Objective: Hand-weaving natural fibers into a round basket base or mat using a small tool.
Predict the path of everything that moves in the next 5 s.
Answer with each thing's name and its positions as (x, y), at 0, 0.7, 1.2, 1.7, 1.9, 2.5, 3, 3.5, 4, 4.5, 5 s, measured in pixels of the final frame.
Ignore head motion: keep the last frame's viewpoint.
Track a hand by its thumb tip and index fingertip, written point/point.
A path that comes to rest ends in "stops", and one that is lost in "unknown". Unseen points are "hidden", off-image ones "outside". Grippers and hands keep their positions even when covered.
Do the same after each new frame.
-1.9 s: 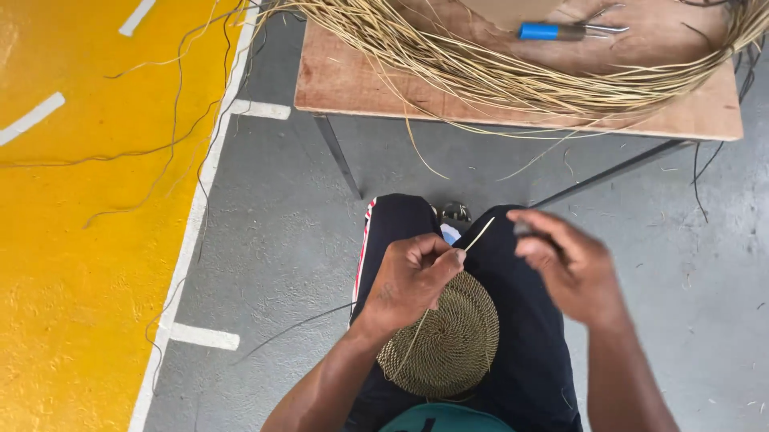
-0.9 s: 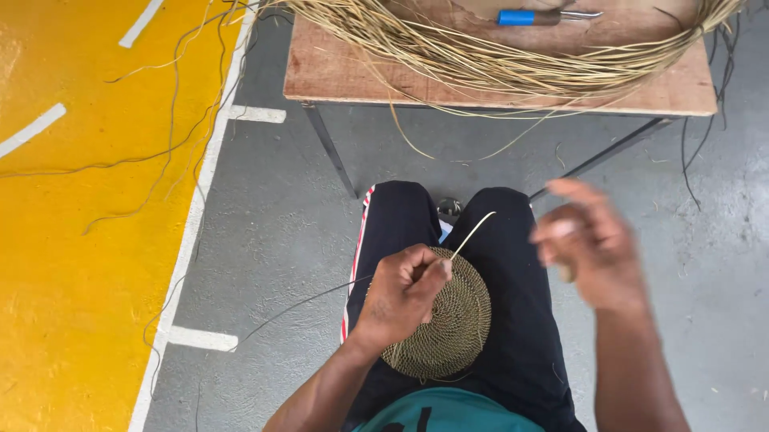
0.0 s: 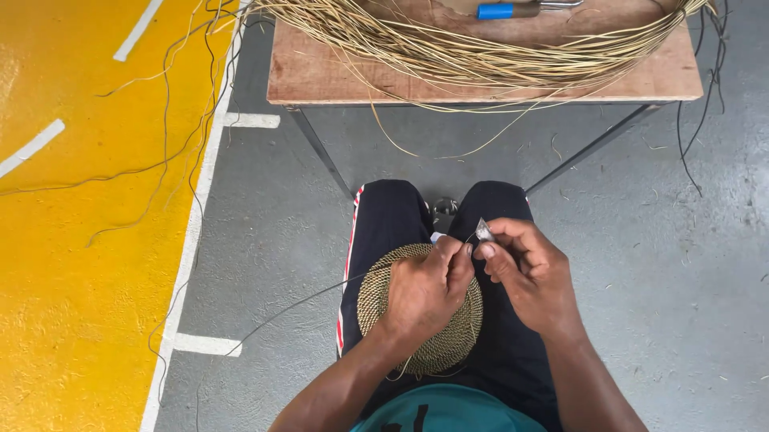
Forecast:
round woven basket: (421, 312) (421, 312) (421, 312) (421, 312) (421, 312) (421, 312) (421, 312) (421, 312) (421, 312) (421, 312) (408, 323)
small metal blade: (484, 233) (485, 231) (484, 233) (472, 245) (477, 241) (477, 255) (477, 257) (475, 262) (482, 272) (514, 39) hidden
pale fiber weaving strand: (466, 245) (468, 243) (469, 244) (459, 246) (462, 256) (440, 279) (440, 282) (453, 269) (457, 273) (413, 287) (506, 272)
left hand: (468, 253)/(457, 256) (468, 253)/(456, 258) (469, 256)/(458, 258) (457, 252)/(460, 271) (457, 259)/(459, 280) (452, 260)/(454, 285) (451, 264)/(451, 290) (446, 266)/(446, 289) (446, 274)/(442, 295) (394, 241)/(414, 247) (404, 273)/(398, 265)
right hand: (486, 248)/(487, 226) (488, 250)/(486, 229) (487, 251)/(483, 229) (477, 261)/(474, 226) (482, 258)/(478, 229) (486, 271)/(479, 246) (487, 272)/(478, 247) (483, 278)/(473, 251) (491, 285)/(478, 260) (531, 38)/(528, 33) (514, 43)/(526, 36)

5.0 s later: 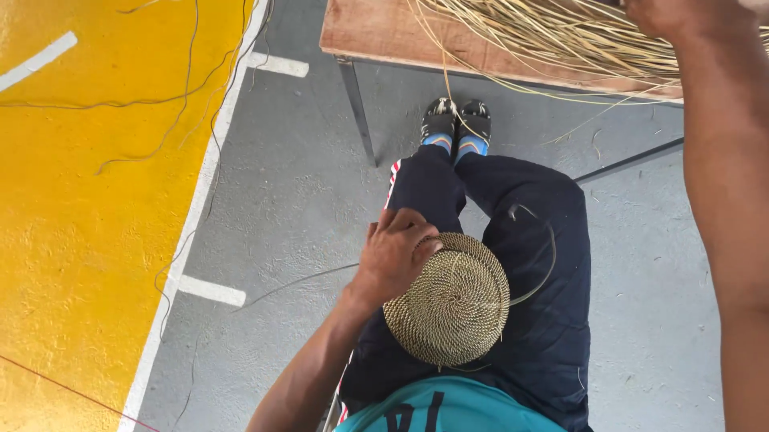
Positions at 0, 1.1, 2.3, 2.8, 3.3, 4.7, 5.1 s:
round woven basket: (447, 300) (466, 285) (462, 288) (460, 287) (461, 283) (452, 279) (452, 279)
blue-handled awl: hidden (529, 220) (525, 207) (515, 358) hidden (506, 259) (508, 256)
pale fiber weaving strand: (552, 258) (552, 258) (521, 329) (535, 301) (611, 226) (498, 376) (502, 377)
left hand: (440, 245)/(433, 235) (459, 258)/(452, 243) (461, 258)/(452, 250) (453, 248)/(449, 240) stops
right hand: outside (522, 224)/(528, 209) (514, 214)/(519, 204) (503, 366)/(492, 335) (741, 247)/(715, 232) (484, 245)/(492, 238) (484, 244)/(494, 240)

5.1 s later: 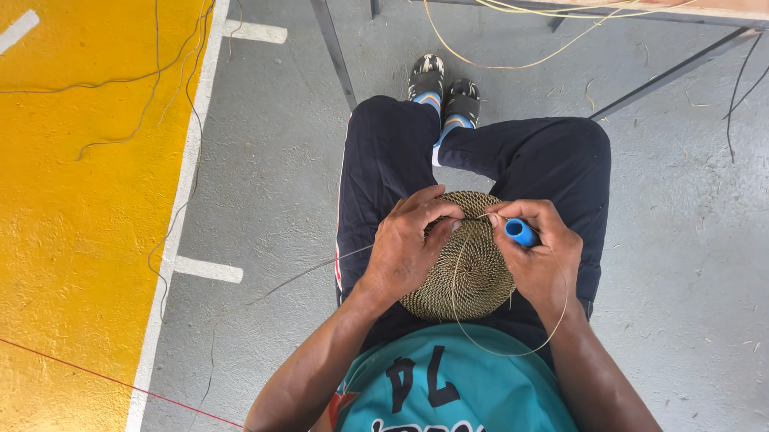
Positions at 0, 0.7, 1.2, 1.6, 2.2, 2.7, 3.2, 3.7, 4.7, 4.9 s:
blue-handled awl: (519, 230) (514, 238) (518, 227) (511, 235) (514, 227) (510, 215) stops
pale fiber weaving strand: (514, 355) (503, 357) (512, 350) (499, 354) (506, 346) (525, 330) (520, 326) (513, 311) (518, 334) (518, 333)
right hand: (492, 219)/(503, 214) (487, 221)/(502, 217) (490, 218)/(500, 210) (488, 218)/(499, 213) (488, 218)/(497, 210) (481, 215)/(483, 205) (484, 214)/(492, 211) stops

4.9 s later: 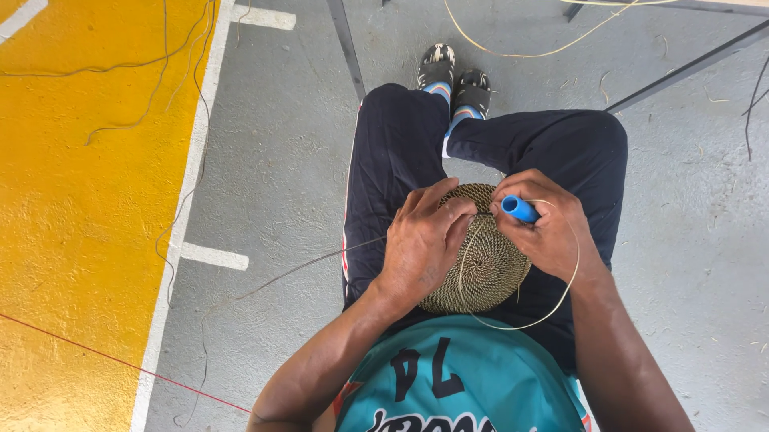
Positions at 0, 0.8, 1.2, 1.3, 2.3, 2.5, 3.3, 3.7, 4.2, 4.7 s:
blue-handled awl: (519, 209) (514, 210) (515, 211) (517, 212) (519, 214) (522, 213) (524, 204) (524, 196) (488, 259) (479, 223)
pale fiber weaving strand: (524, 328) (515, 333) (521, 336) (520, 335) (511, 316) (520, 328) (529, 332) (527, 322) (583, 205) (588, 120)
left hand: (468, 219)/(468, 210) (470, 222)/(469, 212) (470, 222)/(470, 212) (469, 221)/(469, 213) (467, 221)/(466, 211) (466, 221)/(466, 212) (468, 221)/(467, 211) (471, 221)/(469, 212) (457, 206)/(460, 198) (456, 207)/(459, 195)
right hand: (492, 213)/(497, 201) (494, 219)/(495, 203) (494, 219)/(494, 205) (491, 218)/(494, 205) (494, 219)/(502, 213) (494, 217)/(499, 210) (490, 214)/(493, 204) (487, 204)/(497, 198) (470, 252)/(471, 229) (475, 215)/(482, 199)

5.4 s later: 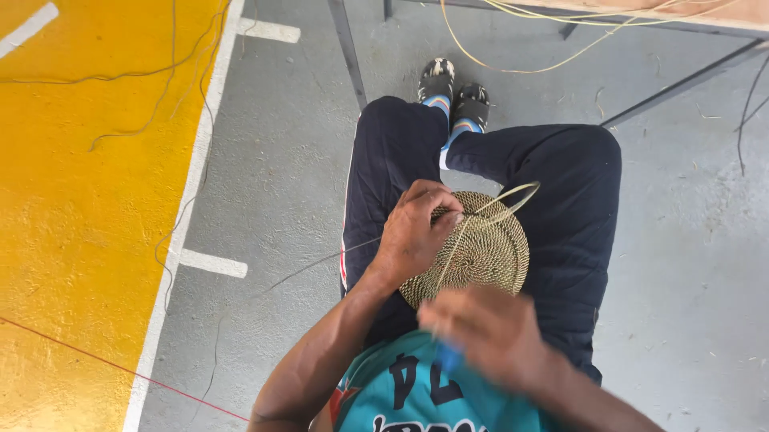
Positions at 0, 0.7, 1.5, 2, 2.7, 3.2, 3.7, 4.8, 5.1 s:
blue-handled awl: (451, 355) (425, 417) (532, 218) (616, 182) (535, 249) (528, 255) (526, 232) (523, 232) (512, 232)
pale fiber weaving strand: (505, 210) (440, 301) (475, 242) (520, 186) (488, 351) (481, 351) (509, 347) (498, 354) (488, 351)
left hand: (457, 215)/(455, 209) (463, 218)/(455, 213) (475, 223)/(463, 171) (464, 211)/(460, 206) (464, 226)/(455, 217) (462, 226)/(455, 217) (467, 226)/(457, 219) (467, 226)/(459, 213) (465, 227)/(461, 208)
right hand: (435, 322)/(422, 312) (408, 384)/(394, 363) (503, 214)/(502, 189) (579, 174)/(578, 163) (502, 218)/(512, 209) (495, 225)/(504, 219) (498, 219)/(508, 203) (503, 220)/(506, 203) (496, 225)/(498, 207)

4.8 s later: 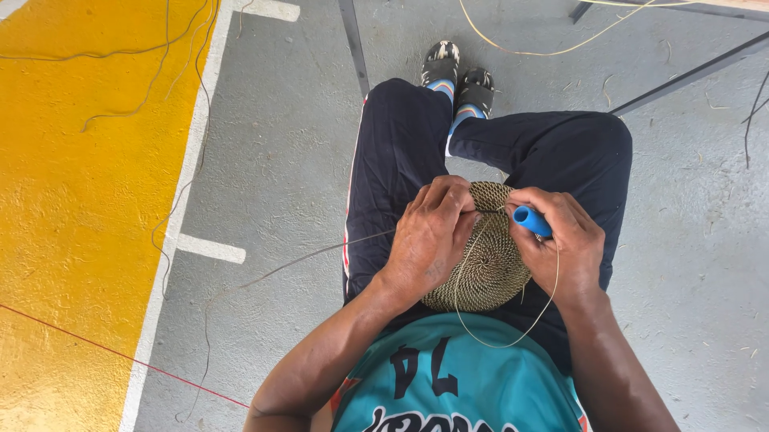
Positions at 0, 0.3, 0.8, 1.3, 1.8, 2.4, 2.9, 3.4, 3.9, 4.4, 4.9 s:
blue-handled awl: (532, 222) (521, 222) (523, 220) (523, 222) (520, 227) (539, 218) (536, 229) (524, 244) (524, 247) (531, 237) (539, 221)
pale fiber weaving strand: (502, 347) (492, 344) (493, 343) (492, 342) (491, 344) (522, 341) (500, 344) (496, 351) (498, 352) (511, 349) (520, 345)
right hand: (511, 209)/(516, 192) (504, 214)/(507, 195) (510, 212)/(509, 196) (506, 210)/(512, 192) (499, 213)/(507, 196) (504, 214)/(514, 200) (514, 213)/(523, 204) (506, 224)/(515, 219) (507, 232)/(514, 220) (506, 232)/(515, 220) (506, 217)/(511, 205)

